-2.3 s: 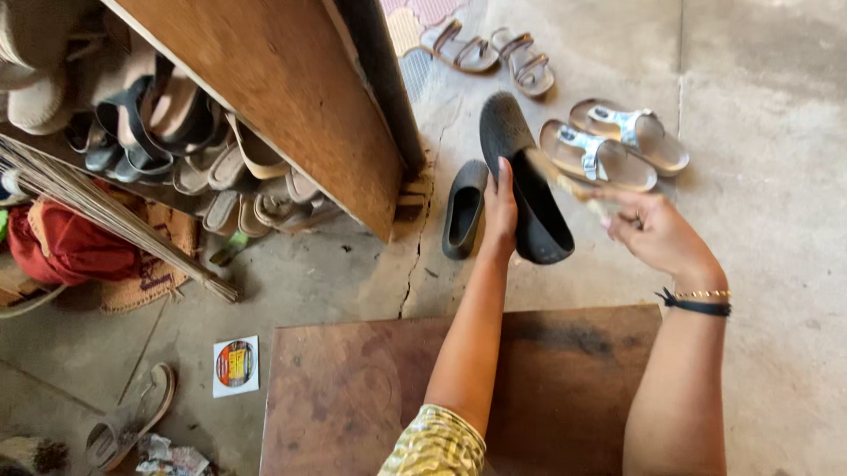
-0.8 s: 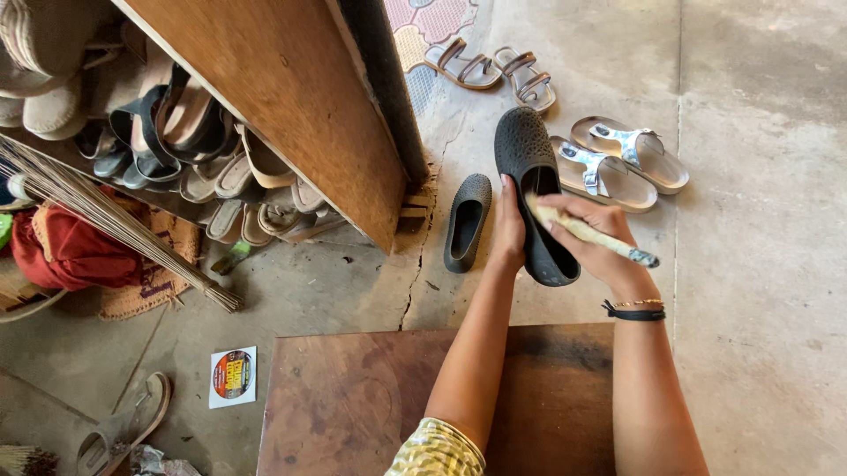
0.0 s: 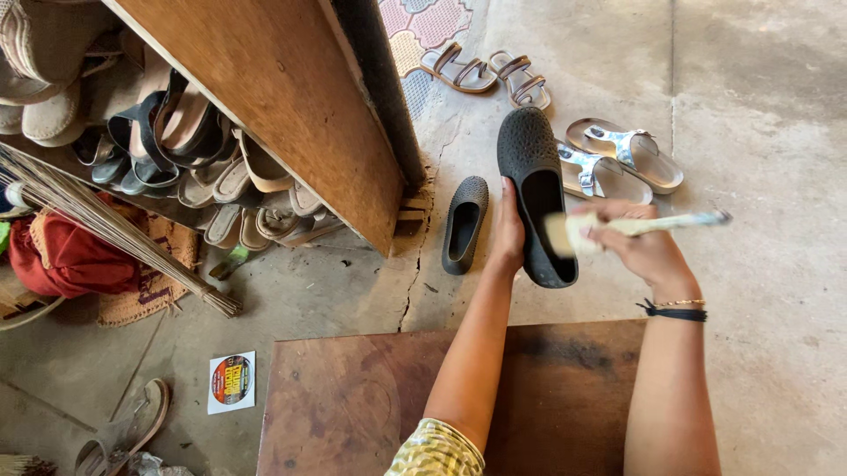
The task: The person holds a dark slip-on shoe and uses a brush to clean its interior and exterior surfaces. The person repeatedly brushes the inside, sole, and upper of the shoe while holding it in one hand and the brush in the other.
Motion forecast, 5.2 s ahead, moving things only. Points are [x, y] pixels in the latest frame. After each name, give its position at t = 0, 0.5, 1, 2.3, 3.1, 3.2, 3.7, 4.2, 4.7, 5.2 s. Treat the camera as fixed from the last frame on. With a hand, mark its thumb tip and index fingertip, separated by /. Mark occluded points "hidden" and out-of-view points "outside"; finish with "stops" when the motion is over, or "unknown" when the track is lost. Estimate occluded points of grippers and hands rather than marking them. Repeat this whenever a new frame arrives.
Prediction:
dark slip-on shoe: [536, 196] [538, 196] [542, 199] [541, 191] [537, 192] [539, 191] [528, 190] [529, 190] [534, 181] [546, 177]
cream-handled paintbrush: [625, 229] [623, 232] [590, 228] [581, 242] [613, 221] [610, 220] [628, 219] [596, 221] [594, 239] [577, 234]
left hand: [503, 181]/[528, 180] [505, 181]/[523, 182] [516, 184]/[532, 180] [524, 186]/[527, 170] [503, 179]/[530, 179] [502, 181]/[528, 178] [484, 182]/[527, 175] [490, 178]/[534, 173] [508, 182]/[527, 172] [535, 193]/[532, 173]
right hand: [583, 231]/[575, 213] [578, 239]/[569, 222] [564, 212]/[565, 187] [564, 251]/[560, 237] [579, 208]/[577, 192] [583, 202]/[585, 185] [594, 199]/[597, 184] [567, 199]/[576, 185] [564, 254]/[554, 239] [552, 248]/[552, 237]

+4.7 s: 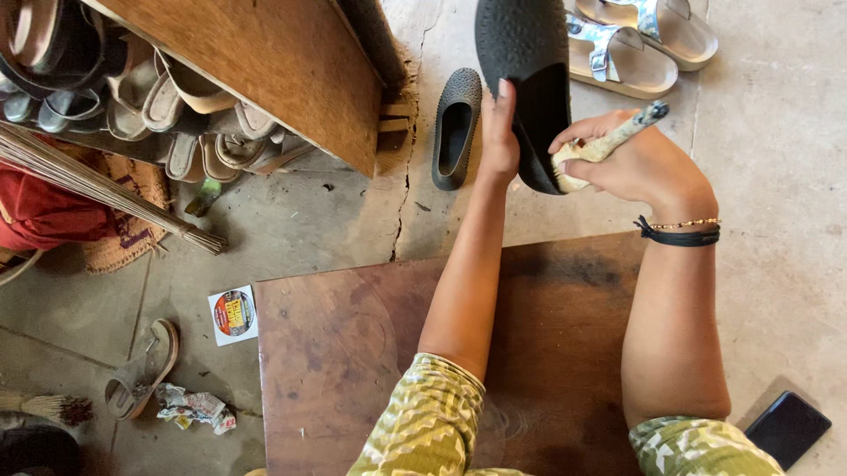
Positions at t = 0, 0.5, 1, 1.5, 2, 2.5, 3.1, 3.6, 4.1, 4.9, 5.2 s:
dark slip-on shoe: [529, 79] [543, 72] [484, 73] [466, 85] [504, 72] [523, 88] [527, 90] [511, 80] [525, 85] [546, 92] [548, 92]
cream-handled paintbrush: [602, 147] [582, 142] [659, 105] [691, 86] [667, 84] [612, 102] [578, 98] [560, 90] [551, 79] [560, 76] [566, 70]
left hand: [497, 84]/[521, 69] [529, 95]/[526, 69] [442, 92]/[493, 63] [406, 104]/[471, 43] [453, 74]/[508, 53] [478, 71]/[526, 66] [484, 72]/[532, 67] [467, 71]/[496, 58] [489, 72]/[496, 59] [521, 75]/[519, 66] [529, 76]/[527, 57]
right hand: [566, 169]/[554, 152] [552, 162]/[551, 149] [625, 91]/[630, 88] [680, 69]/[685, 61] [672, 66]/[671, 51] [584, 105]/[591, 69] [567, 106]/[592, 66] [578, 107]/[581, 87] [579, 106]/[560, 68] [581, 116]/[561, 64] [582, 117]/[568, 63]

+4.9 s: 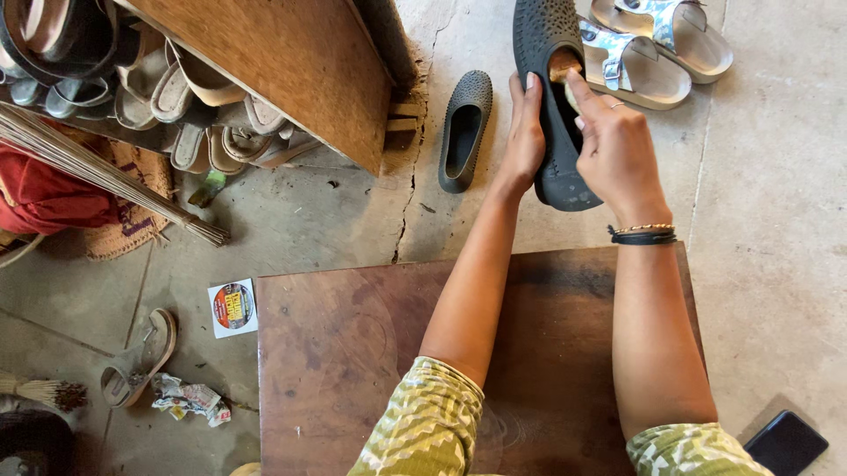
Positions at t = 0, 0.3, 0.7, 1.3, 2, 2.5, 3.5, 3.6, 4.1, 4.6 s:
dark slip-on shoe: [555, 95] [556, 95] [555, 95] [559, 92] [558, 96] [558, 89] [548, 92] [549, 93] [555, 113] [545, 117]
cream-handled paintbrush: [569, 79] [575, 74] [565, 76] [578, 75] [573, 82] [580, 88] [580, 89] [576, 86] [576, 91] [580, 105]
left hand: [529, 78]/[527, 68] [538, 79]/[536, 59] [530, 79]/[522, 68] [544, 80]/[533, 55] [538, 82]/[540, 63] [545, 84]/[532, 52] [515, 80]/[519, 63] [511, 81]/[516, 69] [521, 90]/[527, 82] [508, 93]/[530, 87]
right hand: [590, 120]/[571, 67] [591, 121]/[578, 67] [585, 119]/[569, 69] [587, 115]/[579, 68] [590, 122]/[574, 72] [592, 117]/[580, 66] [608, 124]/[589, 83] [601, 121]/[581, 75] [595, 130]/[575, 85] [610, 139]/[585, 100]

